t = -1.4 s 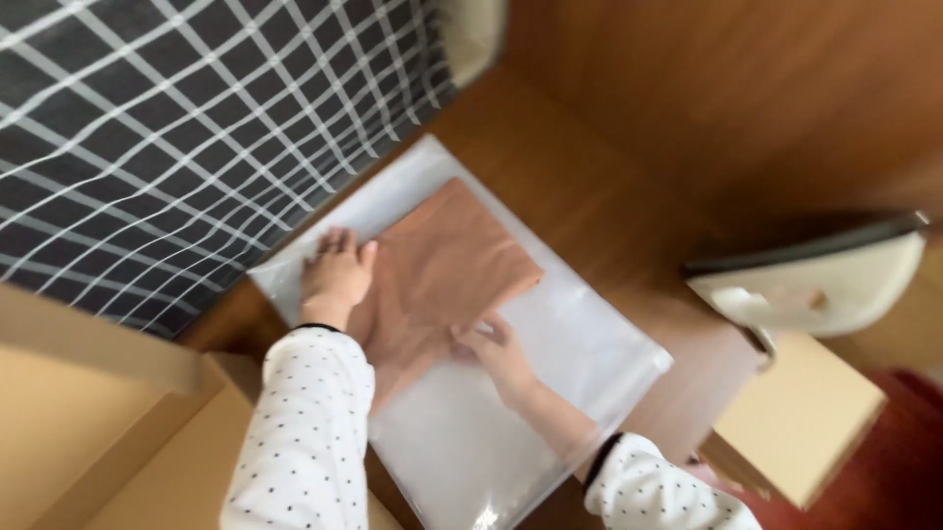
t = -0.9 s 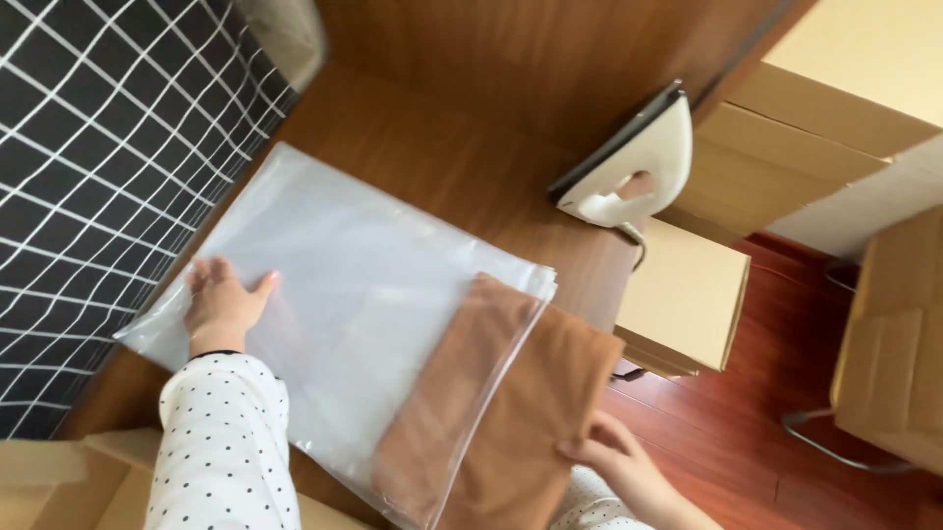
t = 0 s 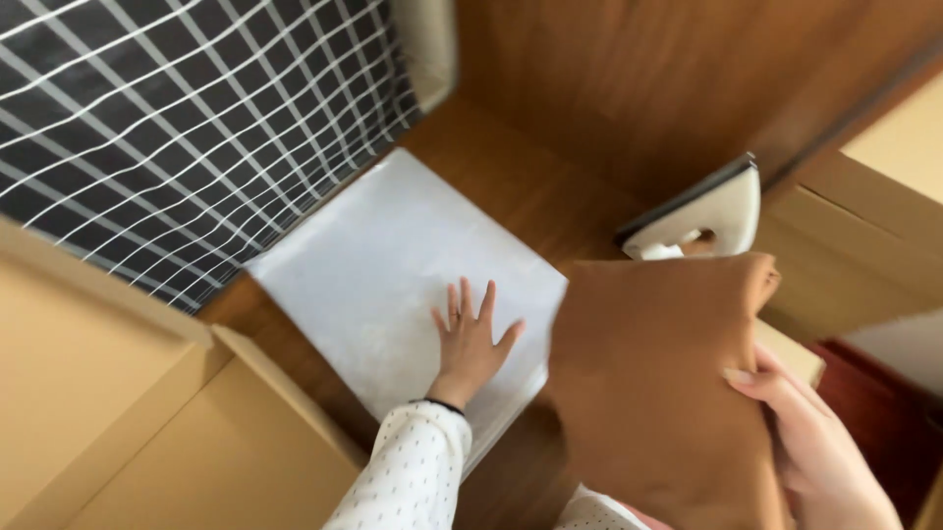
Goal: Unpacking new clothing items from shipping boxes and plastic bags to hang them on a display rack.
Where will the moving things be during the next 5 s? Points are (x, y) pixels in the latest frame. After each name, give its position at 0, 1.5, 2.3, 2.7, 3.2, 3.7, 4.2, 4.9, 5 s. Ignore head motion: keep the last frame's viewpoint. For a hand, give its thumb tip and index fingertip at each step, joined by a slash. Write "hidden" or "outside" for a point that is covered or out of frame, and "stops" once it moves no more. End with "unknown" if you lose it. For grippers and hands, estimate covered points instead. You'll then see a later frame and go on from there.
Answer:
brown shirt: (663, 390) (426, 300) stops
translucent plastic zip bags: (405, 302) (430, 298) (429, 312) (427, 310) (425, 314) (427, 309) (425, 300) (436, 292) (436, 292)
left hand: (517, 323)/(487, 285) (308, 264)/(286, 245) (442, 443)/(392, 422) (554, 386)/(530, 366) (588, 311)/(582, 313) (579, 311)/(573, 316) (481, 421)/(480, 429) (457, 435)/(412, 429) (434, 372)/(392, 381)
right hand: (730, 378)/(702, 331) (385, 187)/(369, 171) (558, 288)/(531, 279) (604, 313)/(582, 306) (594, 308)/(583, 306) (589, 299)/(585, 303) (593, 291)/(591, 297) (565, 267)/(550, 253) (522, 268)/(518, 247)

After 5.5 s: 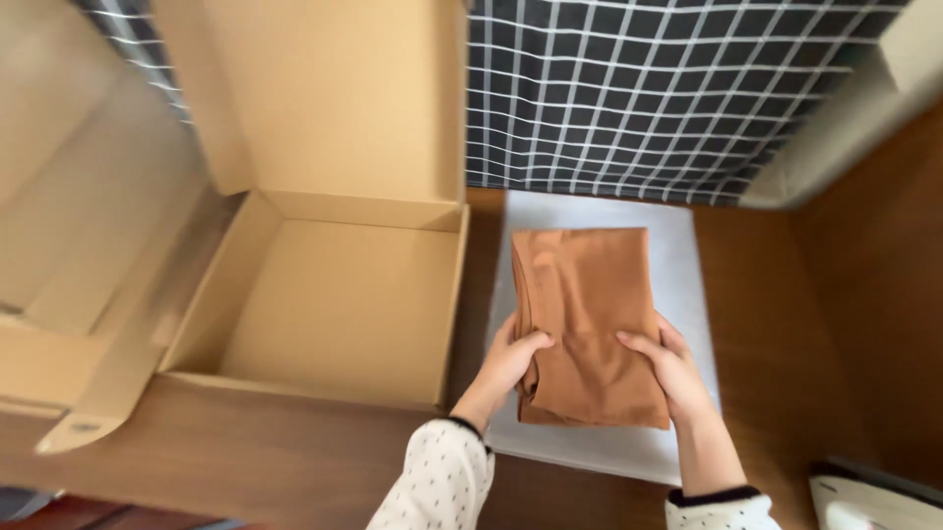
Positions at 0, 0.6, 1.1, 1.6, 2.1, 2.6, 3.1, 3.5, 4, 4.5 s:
brown shirt: (586, 327) outside outside hidden hidden hidden hidden hidden hidden hidden
left hand: (560, 340)/(541, 311) outside unknown
right hand: (612, 333)/(624, 303) outside/(434, 522) outside unknown

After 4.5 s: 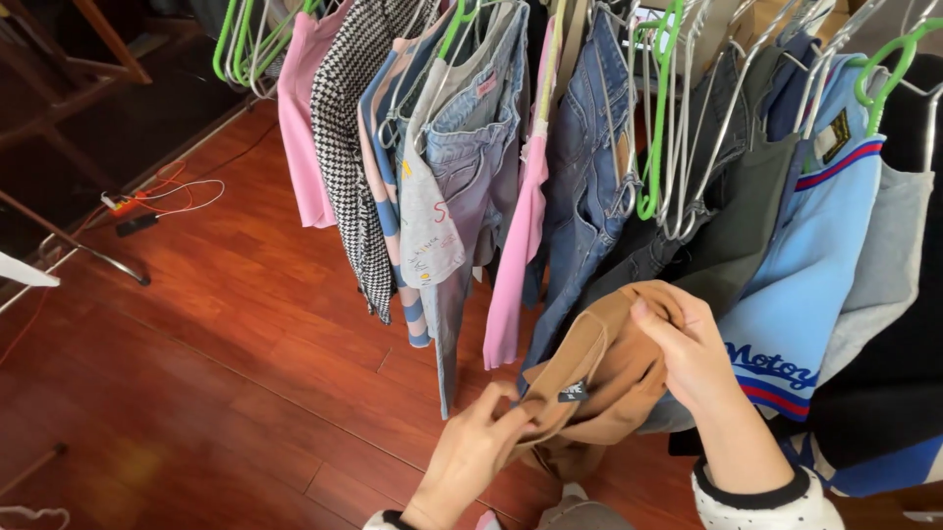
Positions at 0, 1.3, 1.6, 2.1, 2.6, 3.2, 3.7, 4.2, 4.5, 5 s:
brown shirt: (604, 375) (504, 359) (486, 380) (513, 415) (515, 395) (515, 420) (520, 412) (512, 409) (509, 422) (519, 406)
white wire hanger: hidden (687, 134) (670, 132) (699, 139) (715, 139) (714, 131) (717, 128) (708, 139) (710, 181) (703, 383)
left hand: (531, 429)/(537, 408) (468, 327)/(471, 312) (442, 331)/(447, 317) (460, 334)/(464, 332) (476, 342)/(477, 341) (474, 350)/(479, 343) (478, 349)/(483, 344) (473, 351)/(478, 348) (474, 352)/(476, 351) (478, 336)/(490, 306)
right hand: (634, 298)/(622, 305) (691, 126)/(693, 116) (669, 97)/(695, 80) (684, 135)/(686, 117) (695, 133)/(705, 108) (703, 127)/(713, 100) (711, 105)/(712, 101) (706, 141)/(700, 139) (719, 225)/(721, 214) (779, 487)/(752, 463)

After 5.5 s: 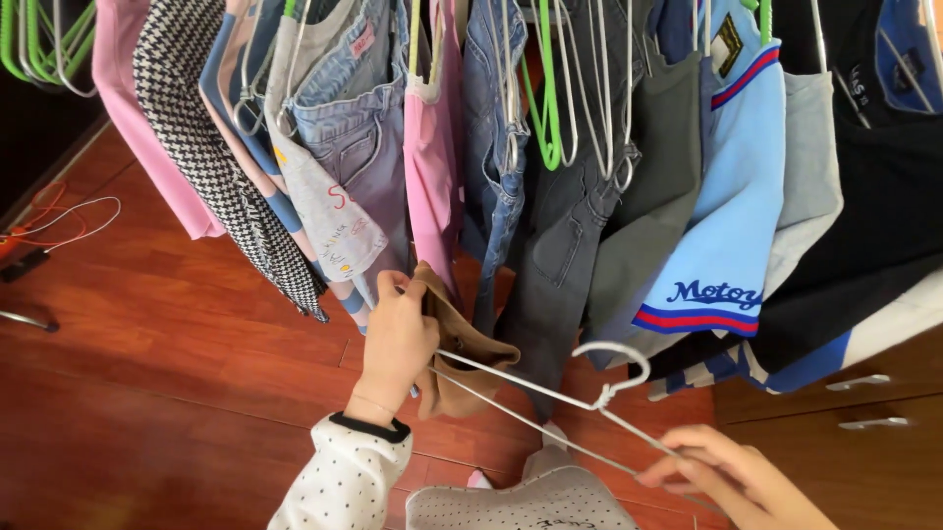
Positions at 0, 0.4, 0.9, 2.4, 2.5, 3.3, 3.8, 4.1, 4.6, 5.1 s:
brown shirt: (460, 365) (434, 381) (406, 345) (562, 405) (580, 401) (855, 480) outside outside (852, 181) (872, 206)
white wire hanger: (582, 412) (552, 368) (515, 338) (679, 373) (706, 378) outside outside outside outside outside
blue and white striped sweater: (891, 317) (891, 317) (891, 317) (891, 317) (891, 317) outside outside outside outside (917, 183)
left hand: (412, 319)/(421, 284) (384, 330)/(388, 279) (460, 383)/(479, 327) (416, 323)/(401, 355) (441, 324)/(429, 341) outside (915, 161)/outside (901, 170)/outside (871, 232)/(879, 138) (770, 382)/(731, 342)
right hand: (692, 463)/(657, 444) (649, 411)/(620, 395) (578, 366)/(562, 355) (741, 375)/(725, 379) (773, 394)/(755, 396) outside outside outside (894, 220)/(934, 159) outside

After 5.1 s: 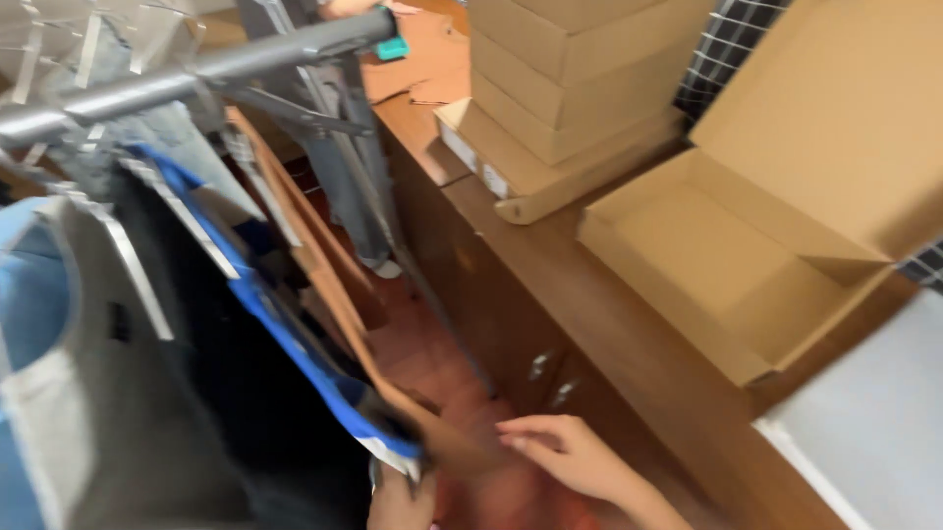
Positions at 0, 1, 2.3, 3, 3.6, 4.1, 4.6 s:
cardboard mailer box: (722, 265) (689, 265) (715, 245) (691, 259) (701, 254) (745, 202) (762, 182)
left hand: (430, 472)/(394, 447) (642, 171)/(654, 158) (626, 127)/(651, 144) (579, 198)/(573, 200) (567, 169)/(582, 183) (646, 89)/(659, 85) (698, 62)/(714, 52)
right hand: (514, 440)/(498, 427) outside (867, 336)/(854, 334) (760, 352)/(771, 372) (858, 359)/(815, 356) outside outside

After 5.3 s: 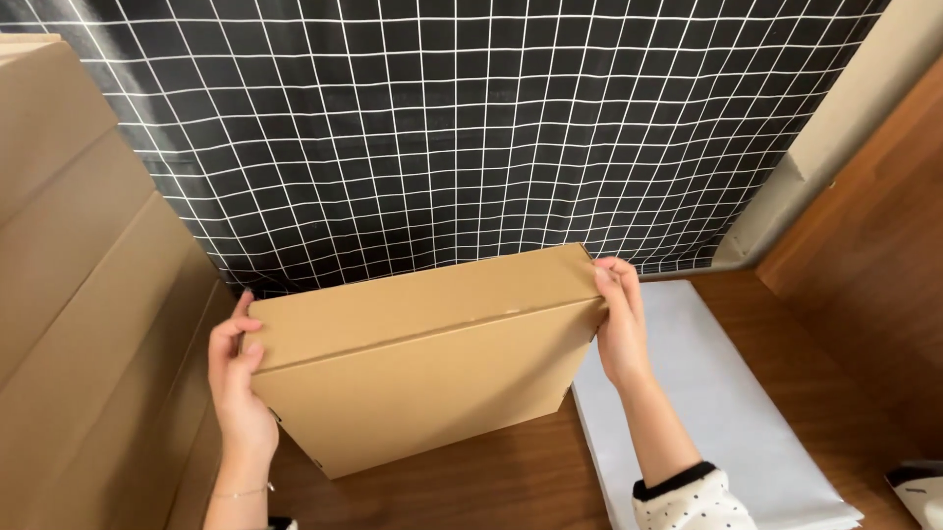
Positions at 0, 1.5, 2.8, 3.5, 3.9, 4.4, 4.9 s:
cardboard mailer box: (427, 368) (536, 380) outside outside outside outside outside
left hand: (256, 346)/(258, 328) (371, 496)/(377, 461) outside outside outside outside outside
right hand: (606, 269)/(600, 272) (722, 498)/(702, 474) outside outside outside outside outside

